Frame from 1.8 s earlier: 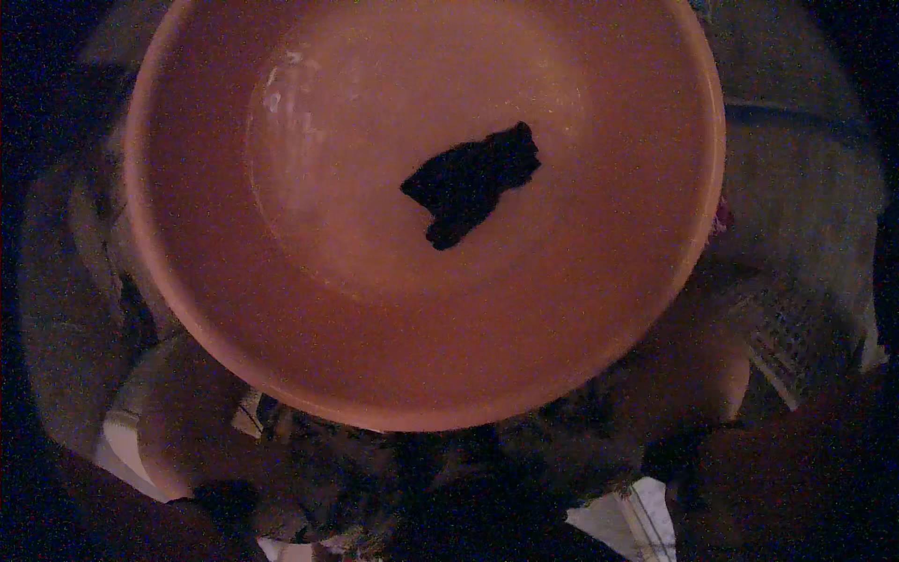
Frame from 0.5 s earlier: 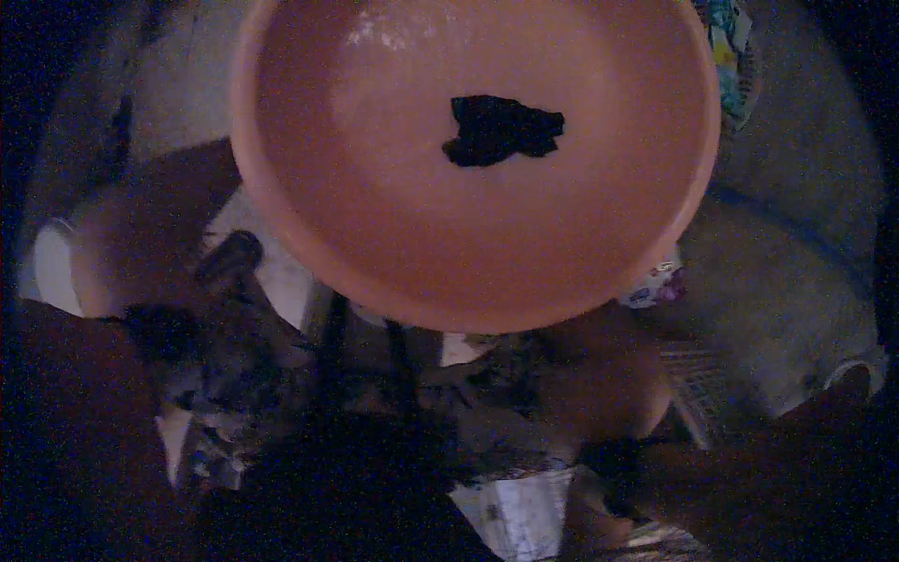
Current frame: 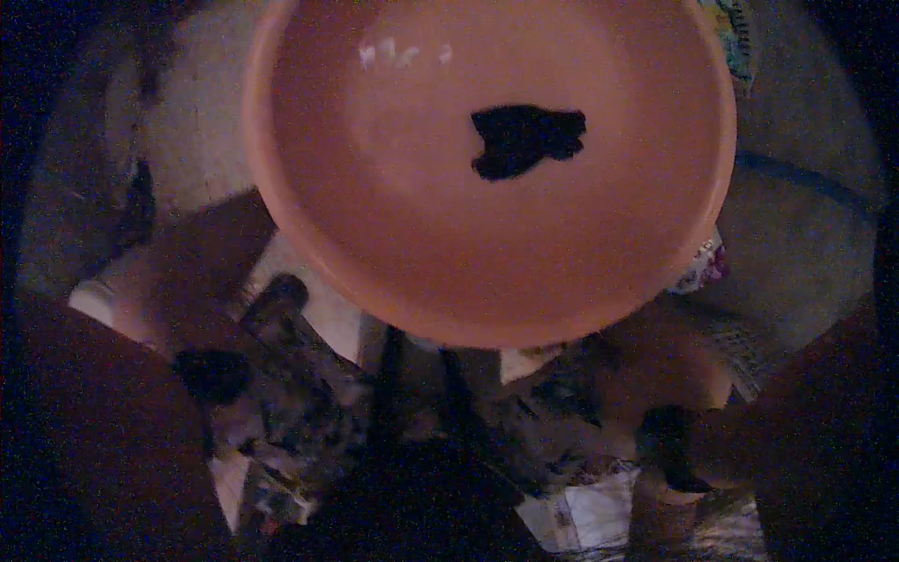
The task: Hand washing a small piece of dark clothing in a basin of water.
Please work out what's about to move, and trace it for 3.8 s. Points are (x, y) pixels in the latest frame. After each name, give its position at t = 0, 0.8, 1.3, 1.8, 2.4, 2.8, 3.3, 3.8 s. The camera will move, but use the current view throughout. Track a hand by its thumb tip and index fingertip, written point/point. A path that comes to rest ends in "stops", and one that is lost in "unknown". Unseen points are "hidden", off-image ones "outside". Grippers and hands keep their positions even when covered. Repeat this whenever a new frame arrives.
black sock: (524, 128) (524, 128) (523, 160) (564, 154) (528, 165) (665, 165) (633, 115) (661, 98)
black sock: (520, 157) (520, 157) (498, 188) (536, 179) (505, 203) (577, 201) (548, 204) (545, 171)
right hand: (838, 202)/(826, 167) (542, 201)/(537, 176) (523, 216)/(514, 209) (535, 226)/(531, 195) (511, 182)/(514, 183) (576, 108)/(551, 113) (580, 76)/(570, 62) (561, 88)/(567, 66)

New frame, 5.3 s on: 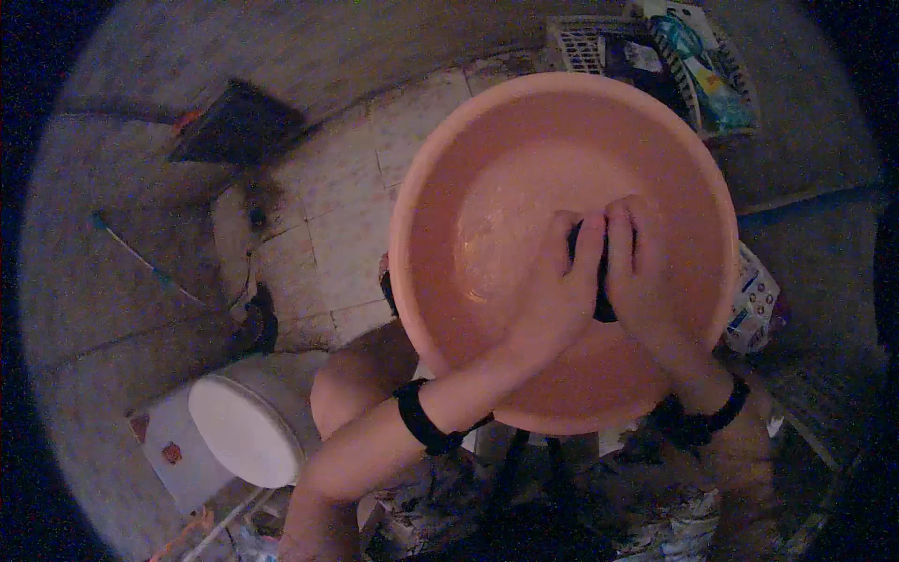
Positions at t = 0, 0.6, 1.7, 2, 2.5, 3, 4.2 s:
black sock: (598, 256) (646, 232) (639, 238) (647, 258) (628, 233) (571, 221) (552, 217)
black sock: (604, 302) (578, 261) (584, 283) (560, 287) (582, 246) (568, 244) (561, 251)
left hand: (594, 215)/(587, 218) (525, 187)/(558, 189) (572, 197)/(586, 218) (554, 195)/(573, 204) (573, 213)/(570, 198) (540, 320)/(544, 279) (547, 318)/(546, 308)
right hand: (607, 218)/(608, 201) (577, 249)/(590, 182) (576, 208)/(580, 209) (562, 209)/(575, 219) (588, 223)/(600, 200) (596, 259)/(592, 241) (578, 282)/(573, 264)

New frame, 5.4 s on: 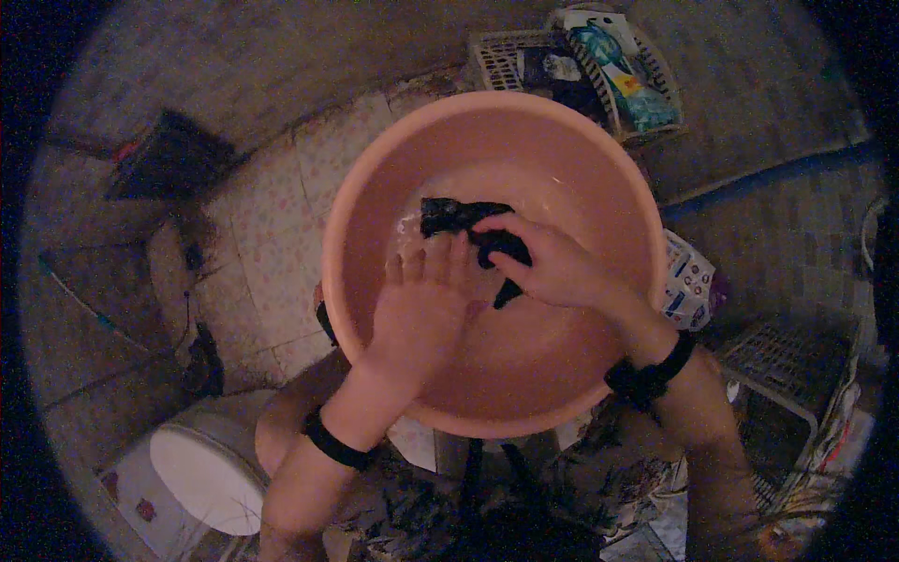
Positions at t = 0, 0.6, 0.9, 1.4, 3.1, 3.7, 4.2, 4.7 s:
black sock: (506, 257) (513, 280) (508, 249) (492, 283) (502, 253) (501, 242) (492, 265) (493, 268)
left hand: (466, 295)/(460, 235) (542, 310)/(494, 201) (513, 284)/(495, 221) (490, 302)/(468, 266) (442, 268)/(459, 238) (454, 263)/(477, 238) (456, 259)/(475, 219) (471, 287)/(477, 201)
right hand: (496, 256)/(484, 232) (514, 221)/(489, 216) (528, 186)/(519, 185) (499, 286)/(462, 240) (518, 261)/(499, 218) (506, 263)/(493, 238) (497, 274)/(481, 229) (489, 287)/(475, 216)

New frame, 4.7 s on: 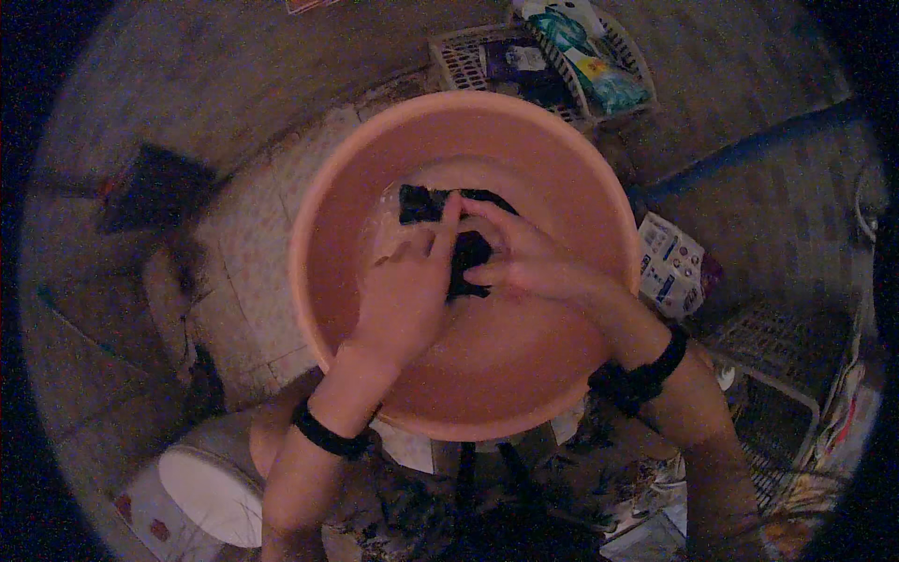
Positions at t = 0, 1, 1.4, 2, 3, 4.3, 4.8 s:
black sock: (465, 198) (465, 198) (465, 198) (465, 198) (465, 198) (449, 237) (484, 235)
black sock: (469, 264) (444, 306) (447, 309) (451, 321) (453, 313) (438, 330) (438, 330)
left hand: (451, 284)/(449, 198) (429, 305)/(423, 293) (427, 304)/(426, 298) (432, 319)/(429, 314) (427, 316)/(431, 300) (485, 276)/(444, 181) (499, 264)/(466, 215)
right hand: (464, 282)/(449, 214) (455, 296)/(449, 272) (466, 305)/(465, 285) (469, 319)/(469, 302) (491, 292)/(484, 278) (483, 190)/(478, 213) (524, 169)/(502, 187)

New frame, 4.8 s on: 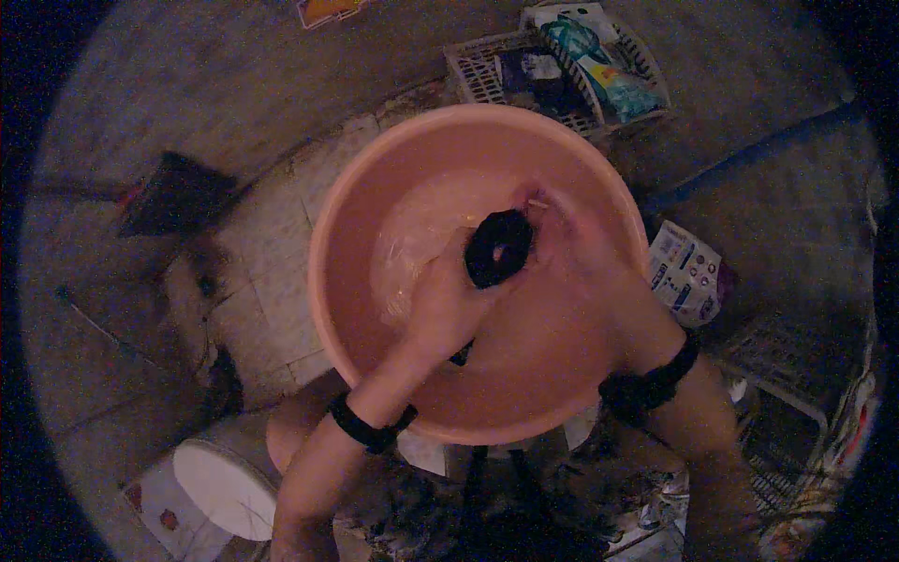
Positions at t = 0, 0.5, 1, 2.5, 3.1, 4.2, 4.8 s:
black sock: (499, 244) (493, 262) (486, 294) (471, 282) (457, 279) (466, 251) (452, 259)
black sock: (459, 353) (459, 353) (459, 353) (459, 353) (459, 353) (459, 353) (435, 302)
left hand: (513, 274)/(481, 225) (499, 282)/(486, 257) (495, 323)/(482, 309) (442, 298)/(448, 265) (431, 265)/(448, 237) (409, 287)/(420, 255) (422, 284)/(433, 247)
right hand: (538, 179)/(516, 198) (475, 248)/(483, 226) (457, 255)/(477, 272) (477, 267)/(474, 253) (484, 270)/(467, 248) (508, 267)/(511, 261) (533, 298)/(534, 294)

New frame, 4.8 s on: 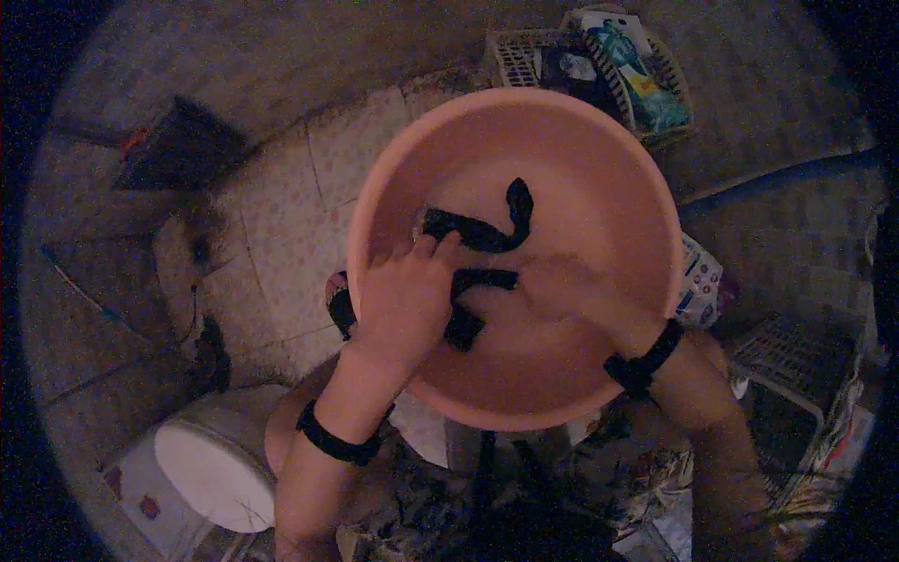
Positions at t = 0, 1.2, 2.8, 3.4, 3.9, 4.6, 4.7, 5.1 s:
black sock: (493, 239) (496, 229) (543, 260) (492, 257) (506, 256) (524, 301) (522, 299) (547, 292)
black sock: (471, 282) (489, 263) (554, 285) (490, 274) (505, 285) (528, 310) (526, 309) (547, 306)
left hand: (460, 262)/(474, 225) (462, 259)/(464, 219) (548, 303)/(525, 270) (502, 284)/(489, 275) (522, 319)/(514, 302) (492, 285)/(489, 276) (491, 285)/(488, 278) (524, 291)/(525, 267)
right hand: (559, 286)/(560, 282) (517, 245)/(526, 243) (537, 242)/(539, 199) (513, 293)/(481, 237) (511, 285)/(470, 264) (522, 294)/(522, 265) (513, 294)/(511, 266) (540, 301)/(530, 271)

